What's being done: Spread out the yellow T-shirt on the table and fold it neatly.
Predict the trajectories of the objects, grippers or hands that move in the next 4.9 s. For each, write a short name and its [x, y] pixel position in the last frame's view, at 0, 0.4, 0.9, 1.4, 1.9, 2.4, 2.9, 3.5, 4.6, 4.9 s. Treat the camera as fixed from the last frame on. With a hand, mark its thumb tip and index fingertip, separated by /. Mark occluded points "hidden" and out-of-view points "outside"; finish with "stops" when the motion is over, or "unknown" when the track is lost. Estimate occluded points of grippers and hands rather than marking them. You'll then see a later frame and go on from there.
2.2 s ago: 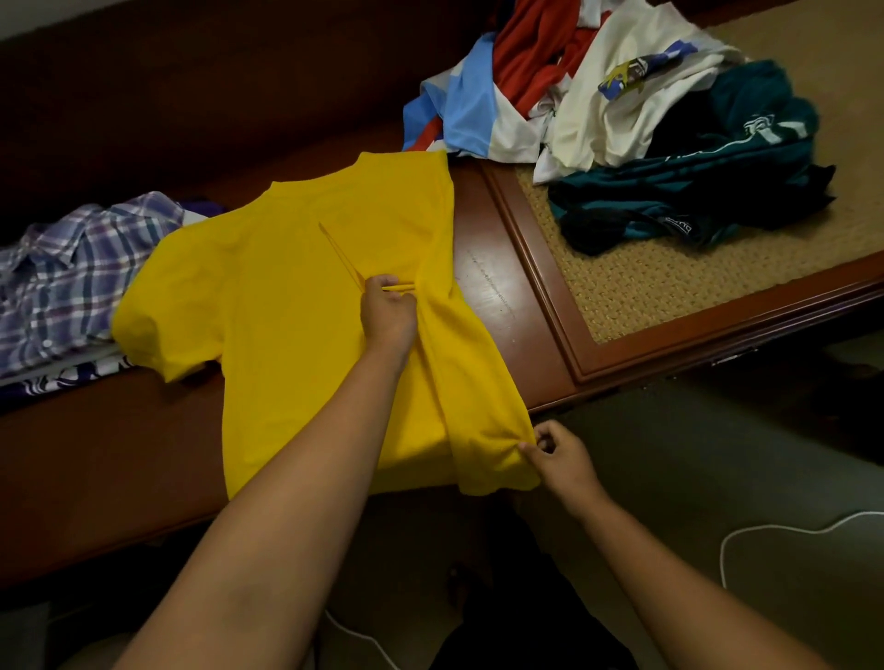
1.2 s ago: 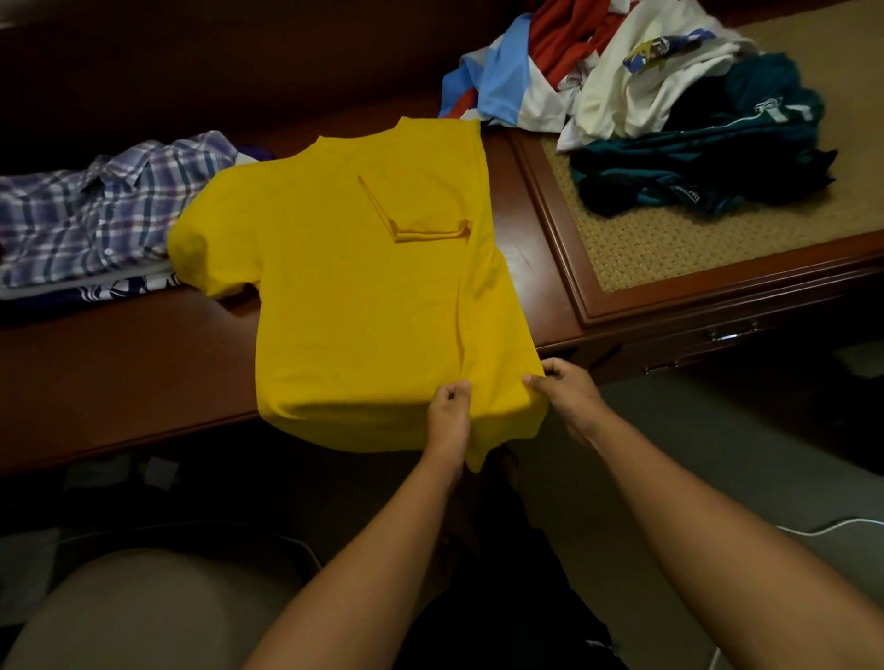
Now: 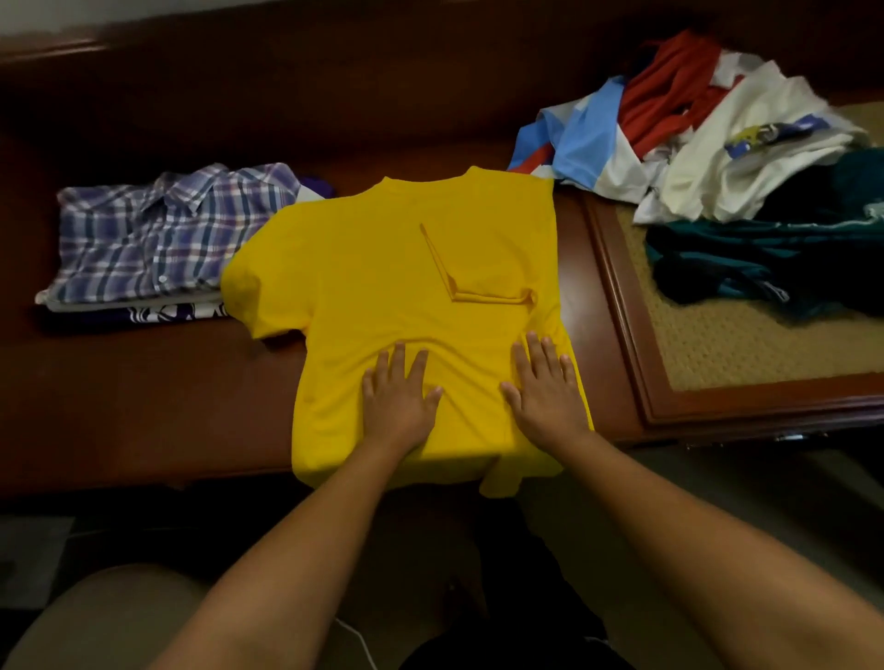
yellow T-shirt: [421, 325] [421, 303] [424, 302] [434, 303] [441, 305] [436, 303] [422, 321] [368, 327] [434, 318] [429, 310]
left hand: [436, 387]/[418, 350] [465, 266]/[439, 270] [456, 265]/[439, 270] [419, 257]/[401, 243] [446, 251]/[423, 224] [436, 233]/[416, 209] [257, 297]/[216, 297] [235, 302]/[231, 305] [355, 216]/[357, 209] [345, 198]/[346, 195]
right hand: [504, 381]/[519, 340] [536, 235]/[530, 220] [538, 219]/[531, 203] [528, 226]/[525, 208] [493, 227]/[505, 198] [487, 224]/[494, 196] [301, 240]/[306, 215] [234, 243]/[225, 249] [409, 280]/[416, 290] [421, 242]/[441, 246]

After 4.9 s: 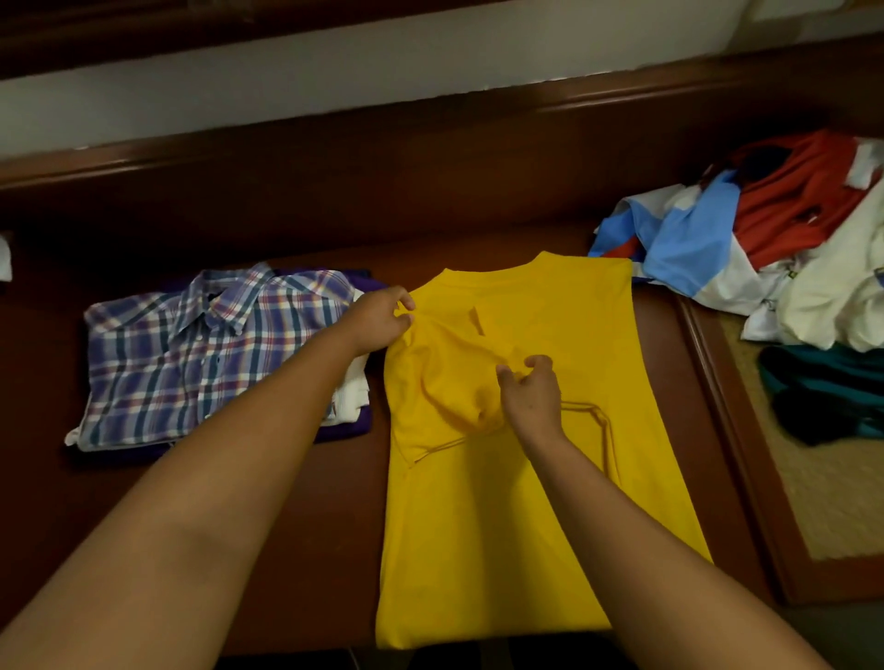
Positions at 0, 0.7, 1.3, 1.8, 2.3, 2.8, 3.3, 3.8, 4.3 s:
yellow T-shirt: [514, 449] [522, 442] [518, 440] [521, 439] [526, 446] [539, 457] [536, 471] [547, 507] [548, 493]
left hand: [411, 316]/[410, 308] [401, 303]/[394, 303] [398, 309]/[392, 308] [405, 301]/[404, 284] [438, 403]/[426, 371] [422, 593]/[401, 565] [439, 658]/[425, 643] outside/[465, 655] outside
right hand: [500, 367]/[519, 365] [548, 304]/[545, 305] [506, 353]/[512, 356] [532, 338]/[554, 312] [498, 364]/[507, 328] [428, 495]/[445, 500] [423, 521]/[432, 514] [453, 527]/[459, 480] outside/[633, 641]

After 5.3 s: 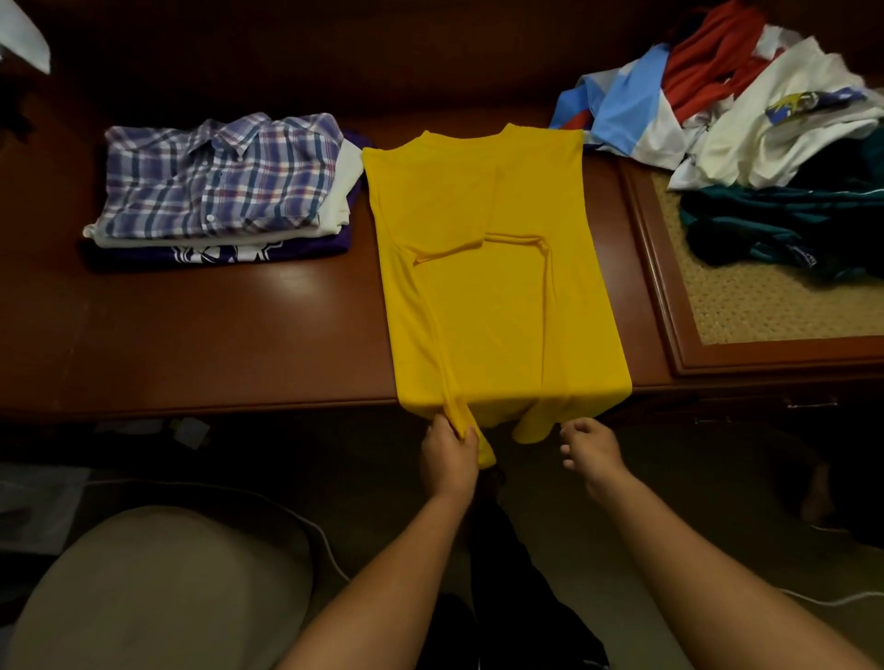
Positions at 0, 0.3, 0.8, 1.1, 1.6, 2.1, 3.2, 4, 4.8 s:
yellow T-shirt: [489, 276] [489, 277] [488, 281] [482, 312] [481, 323] [481, 344] [485, 261] [482, 250] [481, 253]
left hand: [470, 423]/[460, 425] [499, 499]/[501, 466] [454, 431]/[439, 421] [404, 443]/[401, 443] [398, 455]/[402, 453] [406, 487]/[405, 473] [398, 278]/[389, 268] [401, 257]/[401, 245] [390, 340]/[380, 343]
right hand: [569, 426]/[559, 426] [572, 443]/[563, 442] [583, 420]/[587, 408] [554, 453]/[562, 436] [558, 458]/[558, 446] [556, 505]/[550, 471] [569, 272]/[584, 251] [564, 251]/[560, 232] [568, 317]/[583, 316]

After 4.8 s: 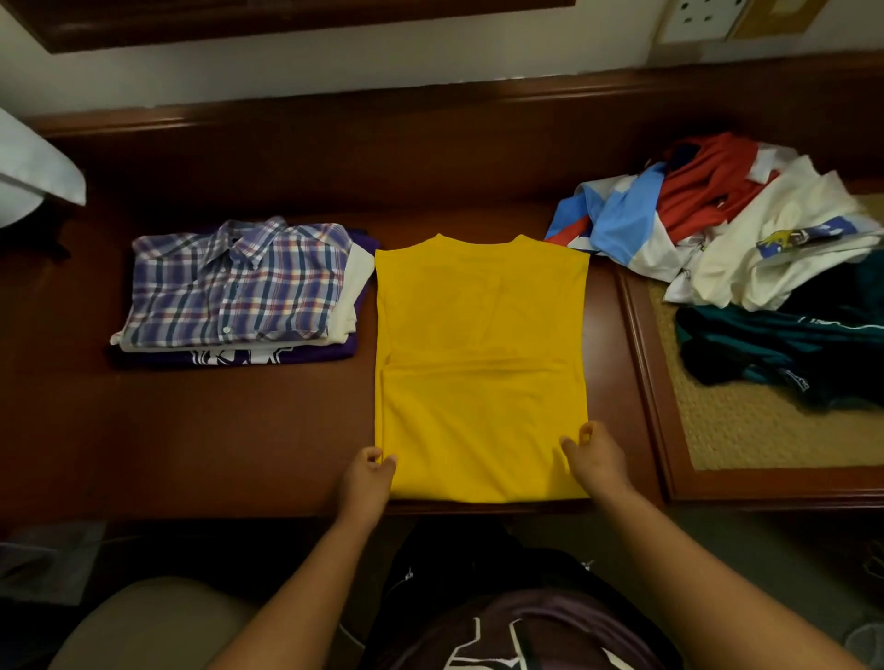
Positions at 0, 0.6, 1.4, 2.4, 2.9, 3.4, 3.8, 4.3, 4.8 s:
yellow T-shirt: [481, 369] [482, 382] [478, 397] [473, 389] [479, 330] [481, 304] [475, 302] [477, 315] [477, 323]
left hand: [391, 456]/[382, 453] [385, 502]/[381, 499] [390, 520]/[392, 483] [355, 458]/[362, 454] [364, 308]/[368, 308] [380, 246]/[381, 250] [395, 308]/[386, 299] [381, 359]/[378, 362] [443, 358]/[432, 332]
right hand: [563, 438]/[579, 432] [580, 492]/[586, 502] [562, 523]/[554, 476] [606, 463]/[596, 454] [593, 315]/[586, 321] [576, 246]/[573, 255] [556, 301]/[577, 285] [575, 338]/[580, 318] [489, 354]/[496, 330]

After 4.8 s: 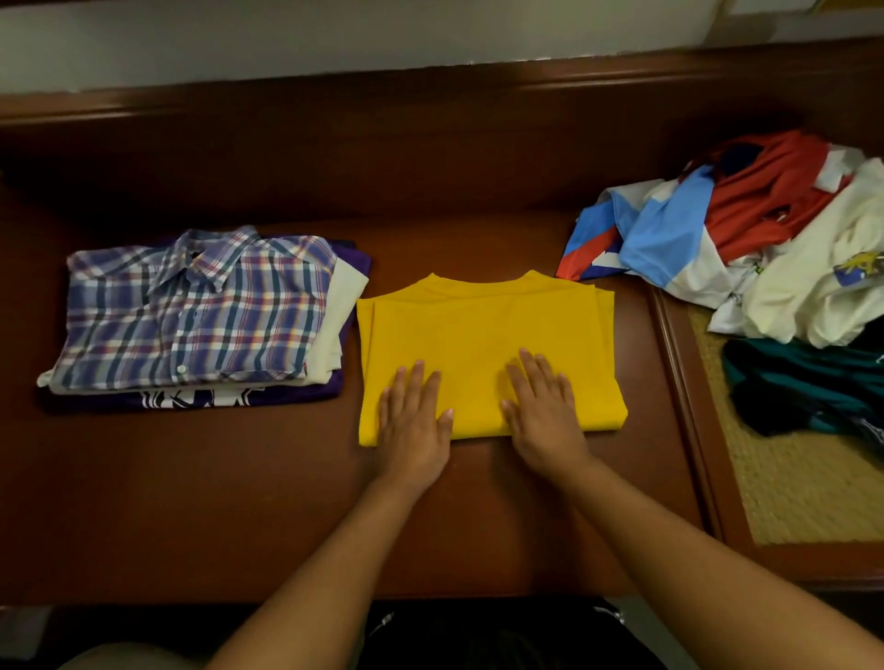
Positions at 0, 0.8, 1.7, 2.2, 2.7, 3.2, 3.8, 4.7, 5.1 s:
yellow T-shirt: [488, 359] [482, 358] [483, 355] [482, 358] [476, 353] [467, 352] [527, 297] [497, 372] [494, 370]
left hand: [448, 405]/[433, 370] [445, 337]/[434, 302] [439, 360]/[416, 328] [466, 385]/[466, 353] [533, 338]/[535, 330] [546, 326]/[538, 333] [459, 255]/[483, 251] [380, 416]/[371, 414] [430, 388]/[416, 347]
right hand: [504, 399]/[510, 366] [508, 331]/[515, 294] [539, 350]/[552, 315] [572, 347]/[598, 362] [581, 344]/[583, 315] [578, 375]/[578, 343] [627, 315]/[584, 323] [605, 399]/[611, 397] [548, 379]/[569, 344]

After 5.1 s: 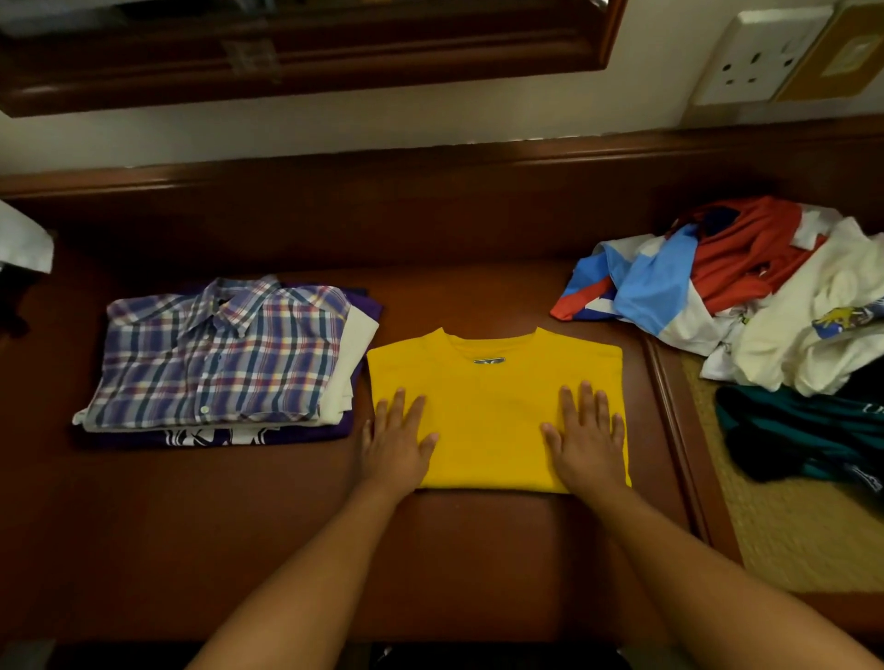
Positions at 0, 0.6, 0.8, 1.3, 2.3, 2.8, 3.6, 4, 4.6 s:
yellow T-shirt: [496, 413] [499, 416] [498, 415] [499, 417] [241, 353] [207, 350] [215, 353] stops
left hand: [434, 430]/[422, 390] [413, 399]/[380, 369] [411, 399]/[386, 365] [405, 407]/[411, 381] [96, 349]/[109, 311] [101, 347]/[89, 313] [89, 386]/[84, 368] [124, 389]/[117, 355] [152, 390]/[150, 361]
right hand: [547, 423]/[567, 388] [581, 398]/[610, 369] [579, 404]/[607, 361] [587, 399]/[578, 366] [328, 322]/[327, 278] [273, 329]/[303, 289] [298, 376]/[319, 345] [246, 373]/[277, 335] [276, 398]/[311, 363]

